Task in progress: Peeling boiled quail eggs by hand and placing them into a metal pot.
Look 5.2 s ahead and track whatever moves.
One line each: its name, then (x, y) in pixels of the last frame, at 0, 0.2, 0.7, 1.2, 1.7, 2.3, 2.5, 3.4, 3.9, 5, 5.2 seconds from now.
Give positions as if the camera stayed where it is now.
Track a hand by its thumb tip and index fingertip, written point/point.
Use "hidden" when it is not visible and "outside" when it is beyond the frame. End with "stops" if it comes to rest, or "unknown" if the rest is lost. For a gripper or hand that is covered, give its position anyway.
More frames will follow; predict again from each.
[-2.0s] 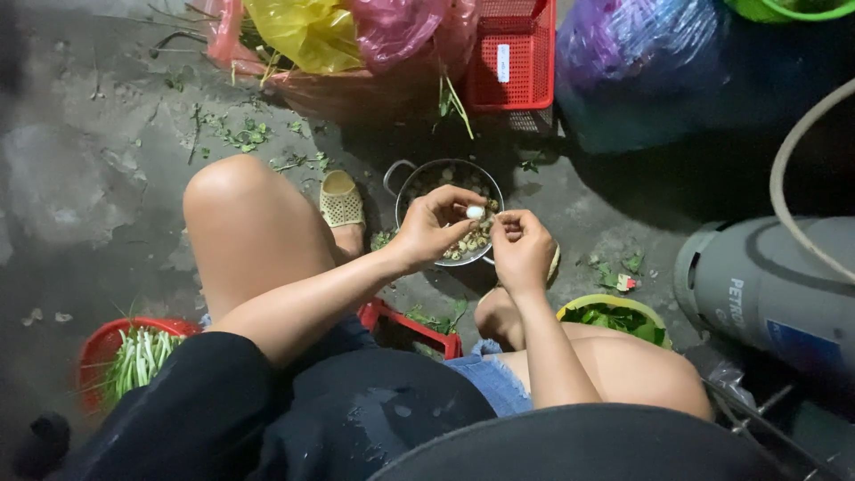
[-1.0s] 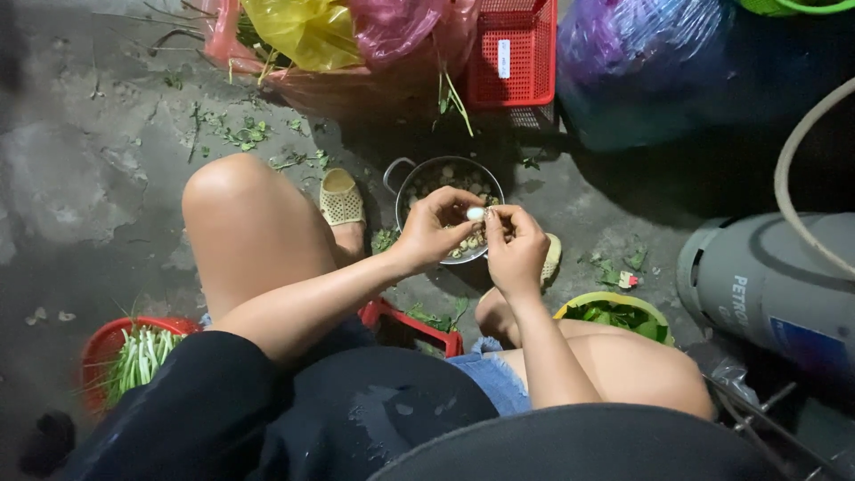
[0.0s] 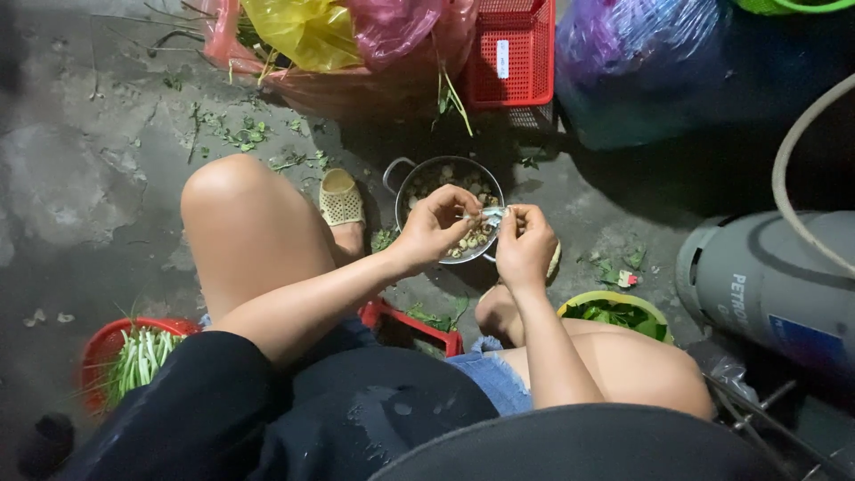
right hand: (512, 212)/(510, 213) (507, 216)/(507, 214) (483, 216)/(479, 215) (486, 216)/(483, 216) (495, 211)/(489, 208) (491, 211)/(489, 212) (487, 212)/(489, 212) (494, 211)/(488, 214) (491, 211)/(487, 213) (496, 212)/(491, 213) (483, 215)/(488, 212)

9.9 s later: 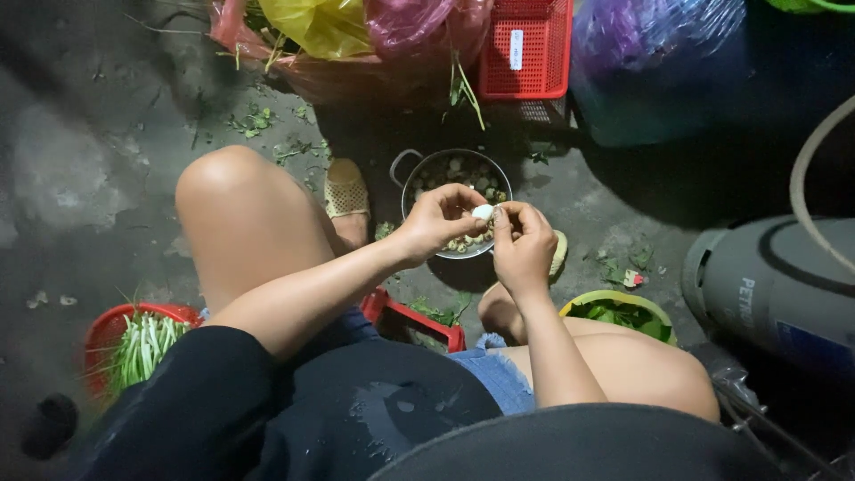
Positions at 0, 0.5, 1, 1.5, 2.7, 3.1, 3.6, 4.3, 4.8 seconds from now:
left hand: (485, 223)/(484, 204) (484, 219)/(486, 205) (479, 212)/(486, 205) (480, 216)/(486, 206) (462, 201)/(481, 188) (449, 211)/(438, 210) (457, 223)/(458, 220) (465, 226)/(462, 227) (450, 246)/(448, 247)

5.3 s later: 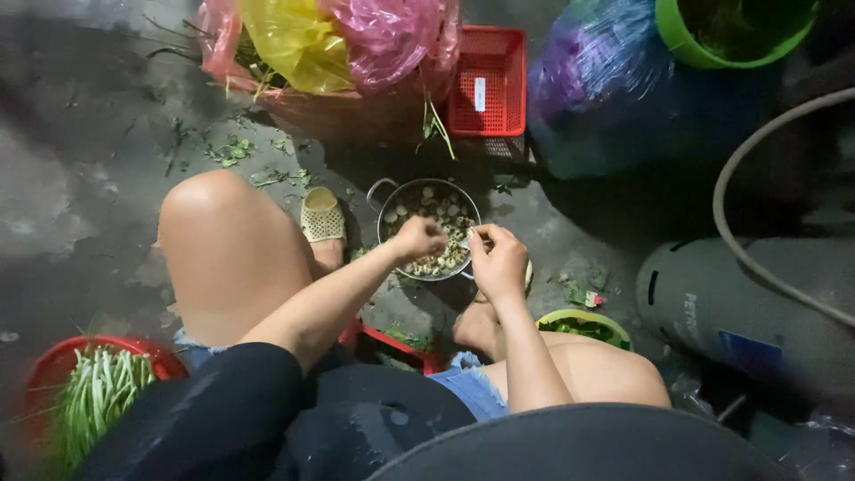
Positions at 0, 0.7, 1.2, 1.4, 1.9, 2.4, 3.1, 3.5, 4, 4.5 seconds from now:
left hand: (449, 244)/(447, 243) (466, 233)/(463, 216) (467, 226)/(473, 205) (470, 231)/(471, 211) (468, 227)/(477, 205) (469, 230)/(476, 209) (469, 230)/(471, 209) (471, 235)/(473, 214) stops
right hand: (474, 234)/(472, 234) (473, 228)/(470, 225) (490, 223)/(488, 221) (480, 224)/(480, 221) (486, 225)/(482, 224) (488, 225)/(485, 221) (474, 224)/(478, 221) (490, 223)/(487, 222) (483, 222)/(480, 220) (479, 221)/(480, 223)

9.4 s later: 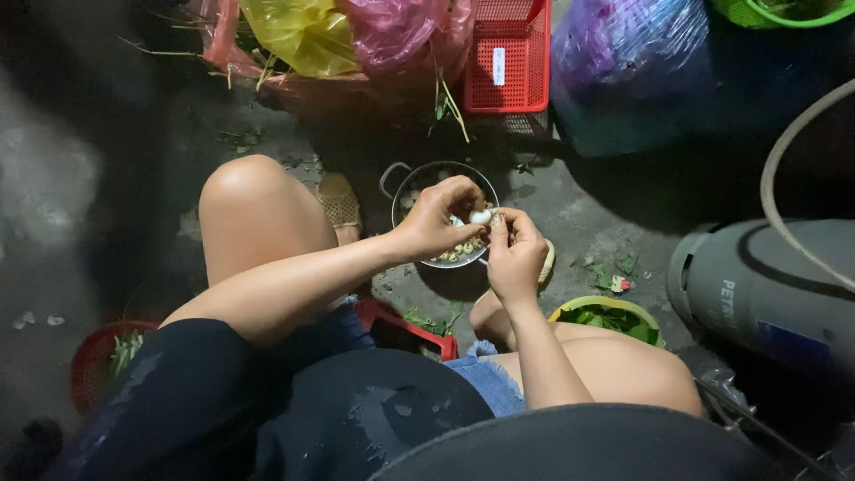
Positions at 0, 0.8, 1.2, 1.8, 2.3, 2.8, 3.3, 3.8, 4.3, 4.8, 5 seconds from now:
left hand: (484, 226)/(484, 208) (489, 226)/(495, 206) (485, 223)/(493, 204) (484, 216)/(493, 204) (450, 227)/(453, 223) (428, 246)/(429, 244) (442, 238)/(442, 238) (435, 260)/(436, 258) (434, 253)/(428, 250) (468, 228)/(467, 216) (464, 230)/(464, 210)
right hand: (504, 216)/(496, 213) (507, 213)/(500, 212) (503, 217)/(501, 211) (516, 215)/(511, 211) (491, 217)/(492, 222) (490, 224)/(489, 220) (489, 217)/(487, 215) (485, 218)/(482, 217) (483, 221)/(481, 219) (485, 222)/(483, 217) (477, 224)/(477, 220)

